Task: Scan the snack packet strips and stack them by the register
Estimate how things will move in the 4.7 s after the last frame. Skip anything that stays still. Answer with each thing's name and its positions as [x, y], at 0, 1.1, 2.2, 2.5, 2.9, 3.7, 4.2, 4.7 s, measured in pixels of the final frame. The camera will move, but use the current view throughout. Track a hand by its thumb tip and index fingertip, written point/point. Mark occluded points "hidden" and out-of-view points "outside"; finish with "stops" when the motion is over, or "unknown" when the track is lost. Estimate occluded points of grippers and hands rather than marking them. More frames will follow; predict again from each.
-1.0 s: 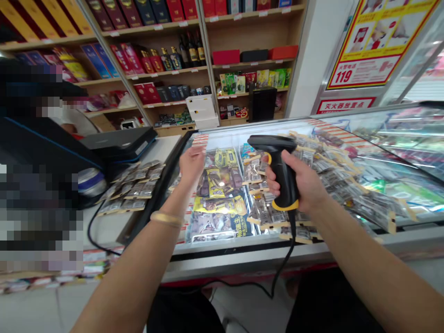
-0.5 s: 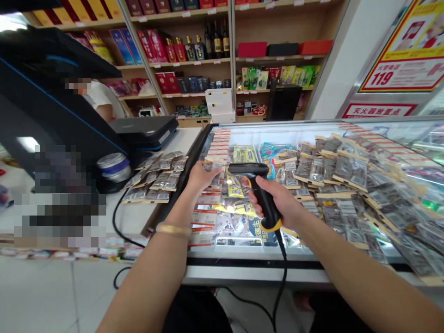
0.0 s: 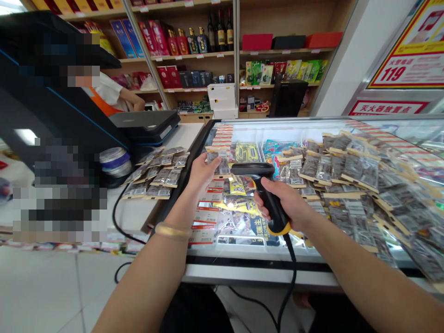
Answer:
black and yellow barcode scanner: [264, 190] [394, 169] [362, 158] [253, 167] [228, 173] [261, 173] [264, 183] [262, 188]
clear snack packet strip with tan edges: [219, 164] [276, 143] hidden hidden hidden hidden hidden hidden
clear snack packet strip with tan edges: hidden hidden hidden hidden [147, 174] [208, 154] [224, 163] [222, 161]
left hand: [224, 157]/[220, 155] [292, 133]/[285, 137] [258, 146]/[254, 133] [176, 153]/[163, 142] [149, 168]/[143, 163] [205, 145]/[215, 144] [233, 156]/[225, 157] [225, 156]/[222, 155]
right hand: [257, 179]/[256, 189] [403, 149]/[363, 160] [366, 132]/[339, 149] [246, 149]/[241, 163] [220, 161]/[218, 171] [255, 159]/[249, 169] [254, 169]/[252, 179] [250, 175]/[250, 185]

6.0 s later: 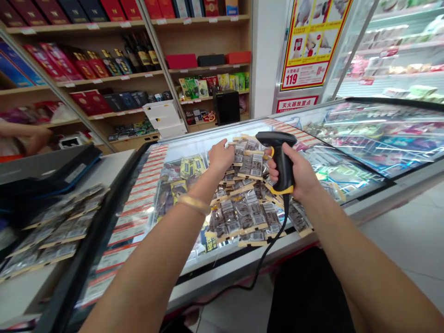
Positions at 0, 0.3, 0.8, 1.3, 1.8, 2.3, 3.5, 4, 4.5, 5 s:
black and yellow barcode scanner: [280, 157] [277, 157] [181, 186] [133, 223] [144, 220] [155, 215] [188, 202] [188, 206] [189, 205] [251, 160]
clear snack packet strip with tan edges: hidden hidden hidden [96, 225] [116, 218] [139, 215] [163, 180] [161, 179] [161, 178] [211, 147]
clear snack packet strip with tan edges: hidden hidden hidden hidden [96, 232] [119, 226] [127, 217] stops
clear snack packet strip with tan edges: hidden hidden hidden hidden [98, 246] [116, 243] [111, 238] stops
right hand: [279, 140]/[269, 153] [277, 143]/[267, 154] [171, 169]/[166, 183] [119, 213]/[121, 225] [131, 210]/[131, 221] [145, 204]/[141, 215] [177, 192]/[183, 199] [175, 196]/[182, 204] [176, 194]/[180, 202] [250, 144]/[240, 156]

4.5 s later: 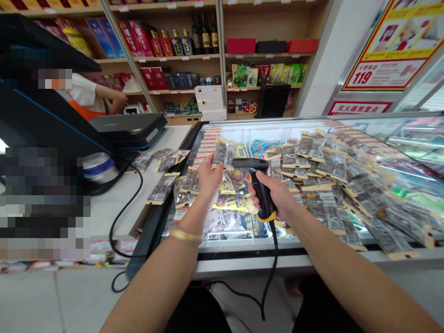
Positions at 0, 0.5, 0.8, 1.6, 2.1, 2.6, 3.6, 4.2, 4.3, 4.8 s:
black and yellow barcode scanner: [259, 184] [351, 153] [376, 154] [286, 155] [248, 178] [248, 182] [246, 179] [387, 144] [393, 148] [376, 151]
clear snack packet strip with tan edges: [223, 154] [284, 133] [325, 143] hidden hidden hidden hidden hidden hidden hidden
clear snack packet strip with tan edges: [189, 182] [189, 182] [189, 182] [195, 177] [199, 174] [209, 163] [211, 159] [324, 132] [345, 140] [345, 140]
left hand: [223, 164]/[219, 152] [285, 143]/[278, 124] [320, 149]/[320, 139] [217, 155]/[209, 145] [203, 175]/[196, 160] [208, 155]/[204, 152] [209, 153]/[206, 152] [303, 126]/[298, 123] [315, 134]/[302, 121] [304, 138]/[292, 125]
right hand: [251, 170]/[248, 180] [358, 135]/[334, 146] [387, 136]/[365, 147] [285, 134]/[273, 150] [240, 165]/[238, 174] [239, 169]/[237, 179] [240, 165]/[237, 176] [399, 125]/[365, 137] [405, 130]/[374, 141] [387, 133]/[359, 143]

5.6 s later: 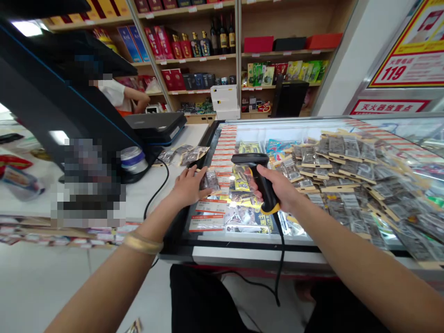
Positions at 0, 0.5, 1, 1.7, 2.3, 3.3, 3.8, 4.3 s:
black and yellow barcode scanner: [261, 179] [267, 178] [268, 177] [267, 177] [266, 178] [422, 155] [413, 149] [275, 168]
clear snack packet strip with tan edges: [210, 180] [227, 167] [232, 164] [229, 151] [230, 151] [372, 137] [367, 136] hidden
clear snack packet strip with tan edges: [190, 188] hidden hidden hidden hidden [231, 170] [231, 170] [224, 175]
left hand: [210, 191]/[205, 169] [228, 169]/[219, 156] [232, 169]/[223, 163] [223, 157]/[221, 155] [224, 157]/[221, 155] [343, 142]/[337, 128] [320, 141]/[309, 127] [230, 174]/[219, 164]
right hand: [253, 165]/[248, 174] [261, 163]/[256, 172] [262, 162]/[258, 172] [261, 163]/[257, 173] [259, 164]/[256, 175] [440, 135]/[405, 145] [433, 127]/[394, 141] [269, 152]/[264, 163]

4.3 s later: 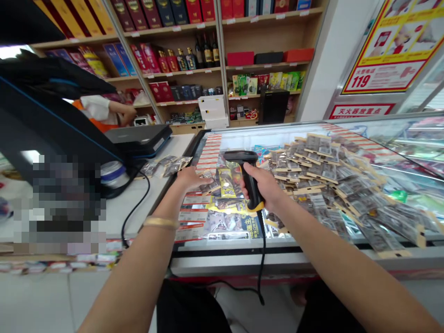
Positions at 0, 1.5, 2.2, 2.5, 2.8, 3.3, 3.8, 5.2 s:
black and yellow barcode scanner: [249, 176] [243, 188] [341, 170] [339, 171] [326, 170] [246, 169] [227, 179] [239, 186]
clear snack packet strip with tan edges: [205, 185] [208, 169] [253, 165] [270, 164] hidden hidden hidden hidden
clear snack packet strip with tan edges: [176, 166] [176, 166] [176, 166] [176, 166] [176, 166] [181, 160] [182, 167] [207, 168]
left hand: [213, 183]/[202, 174] [210, 164]/[203, 161] unknown
right hand: [241, 161]/[240, 172] [237, 175]/[235, 185] [346, 155]/[324, 163] [343, 158]/[323, 165] [330, 156]/[311, 164] [240, 153]/[233, 164] [219, 165]/[218, 175] [230, 175]/[231, 184]

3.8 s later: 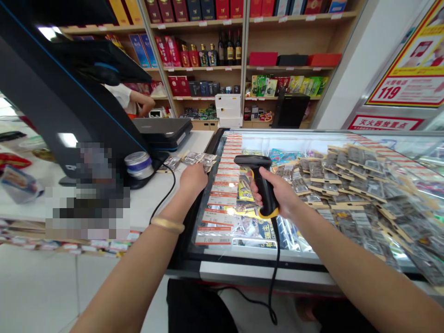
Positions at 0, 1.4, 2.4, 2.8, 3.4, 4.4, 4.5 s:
black and yellow barcode scanner: [262, 181] [274, 191] [363, 182] [378, 187] [357, 182] [262, 181] [262, 181]
clear snack packet strip with tan edges: [205, 163] [234, 168] [285, 167] [298, 171] [296, 172] hidden hidden
clear snack packet strip with tan edges: [189, 159] [189, 159] [189, 159] [189, 159] [189, 159] [206, 156] [209, 158]
left hand: [204, 174]/[204, 172] [239, 180]/[237, 159] [290, 179]/[283, 146] [301, 183]/[290, 148] [287, 176]/[277, 148] [218, 162]/[203, 154] [218, 168]/[205, 154]
right hand: [256, 167]/[251, 176] [265, 178]/[262, 187] [369, 167]/[343, 174] [383, 172]/[356, 178] [361, 166]/[334, 172] [256, 167]/[249, 175] [256, 167]/[250, 175]

